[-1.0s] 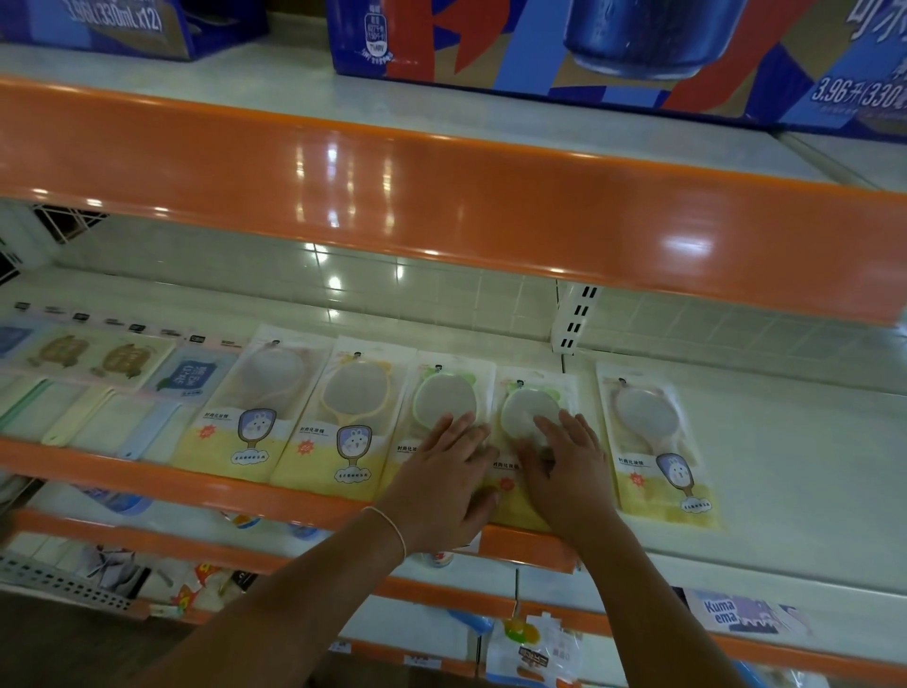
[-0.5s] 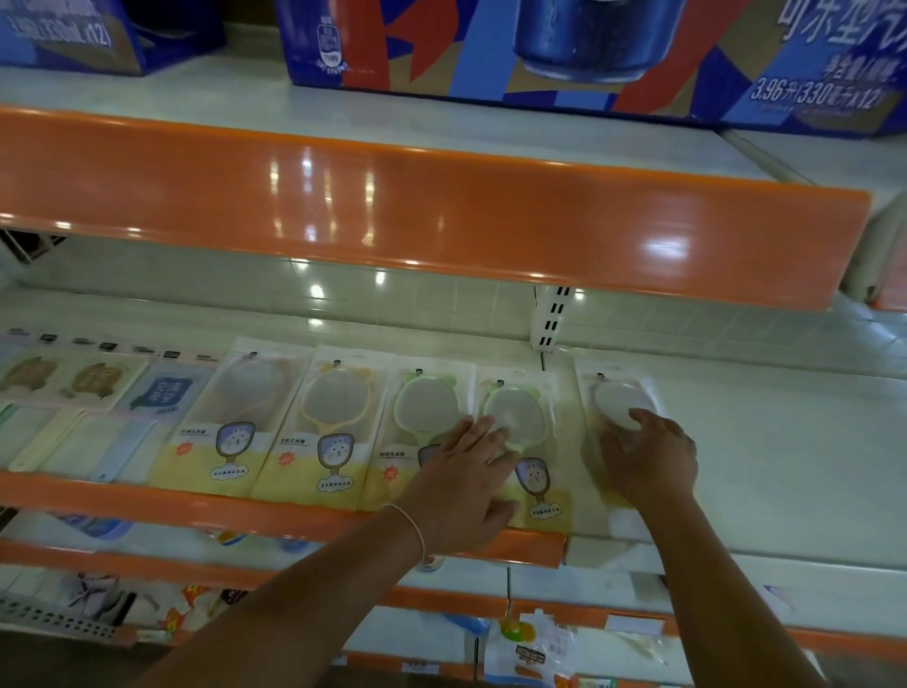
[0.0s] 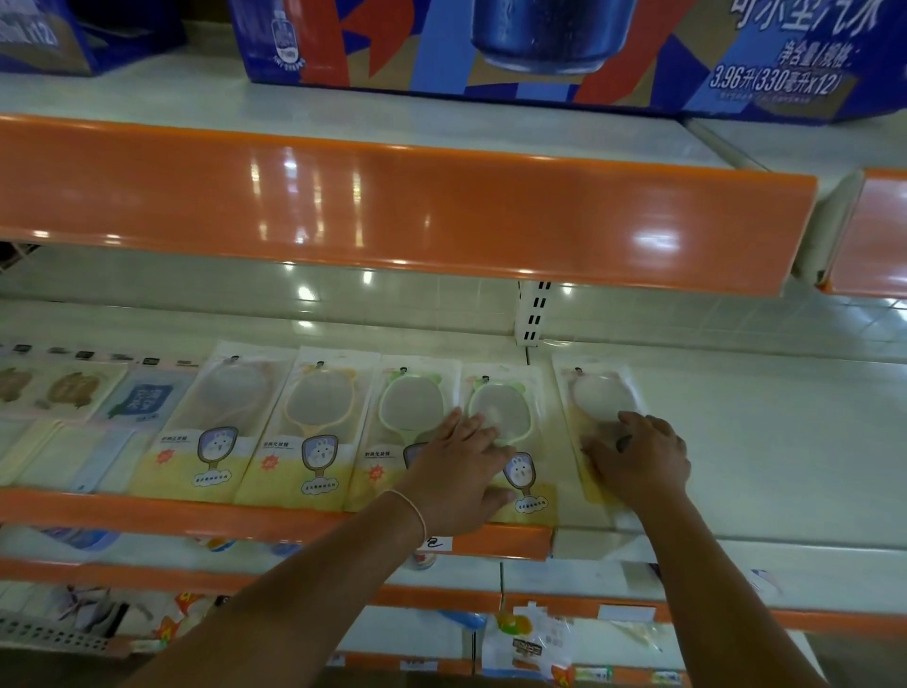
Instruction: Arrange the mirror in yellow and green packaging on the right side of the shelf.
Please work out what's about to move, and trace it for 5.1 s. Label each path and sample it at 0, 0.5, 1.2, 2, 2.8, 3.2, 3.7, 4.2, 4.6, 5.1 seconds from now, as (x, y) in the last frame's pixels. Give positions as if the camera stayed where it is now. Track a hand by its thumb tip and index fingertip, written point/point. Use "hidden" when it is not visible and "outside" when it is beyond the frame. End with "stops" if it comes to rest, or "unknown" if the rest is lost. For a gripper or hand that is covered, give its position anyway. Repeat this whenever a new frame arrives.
pink hand mirror in yellow and white packaging: (607, 427) (607, 437) (527, 431) (504, 439) stops
left hand: (512, 488)/(513, 440) (513, 472)/(507, 434) (489, 446)/(478, 408) (486, 490)/(479, 433) (450, 457)/(460, 419) (462, 462)/(465, 430) (465, 472)/(466, 436) (477, 483)/(471, 437) (470, 485)/(462, 444) (469, 481)/(461, 442)
right hand: (585, 440)/(622, 417) (577, 440)/(615, 410) (532, 419)/(543, 395) (501, 439)/(522, 417) (517, 453)/(541, 436) (516, 447)/(524, 465) (541, 458)/(546, 441) (508, 446)/(525, 421) (472, 461)/(489, 412) (473, 462)/(490, 414)

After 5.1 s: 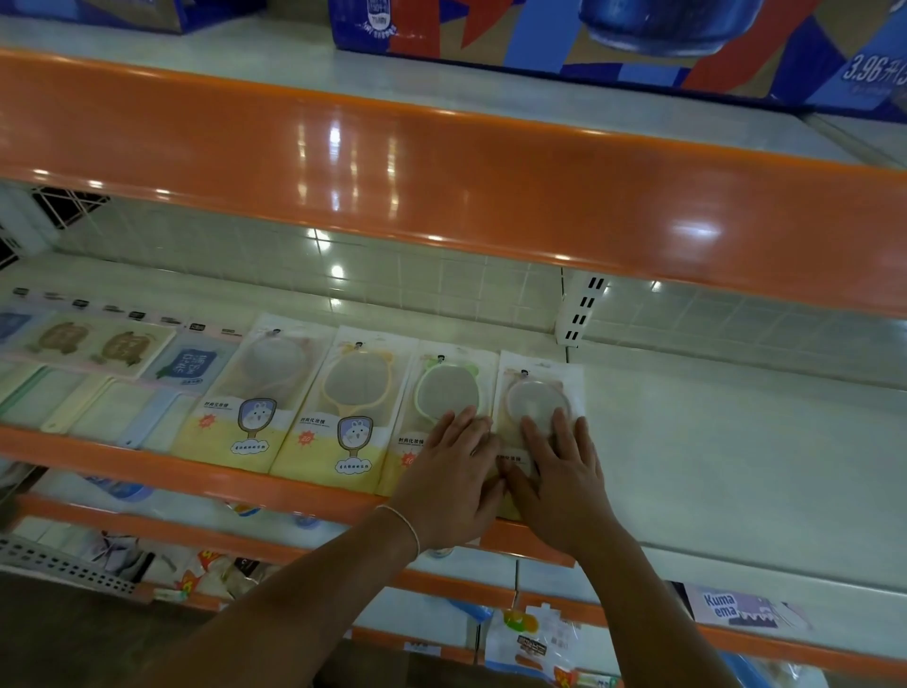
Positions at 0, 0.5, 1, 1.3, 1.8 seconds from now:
left hand: (502, 479)/(495, 438) (501, 468)/(495, 430) (440, 433)/(423, 401) (436, 437)/(421, 399) (407, 433)/(394, 400)
right hand: (510, 460)/(527, 412) (514, 453)/(523, 413) (453, 454)/(459, 417) (452, 459)/(458, 417) (434, 446)/(449, 409)

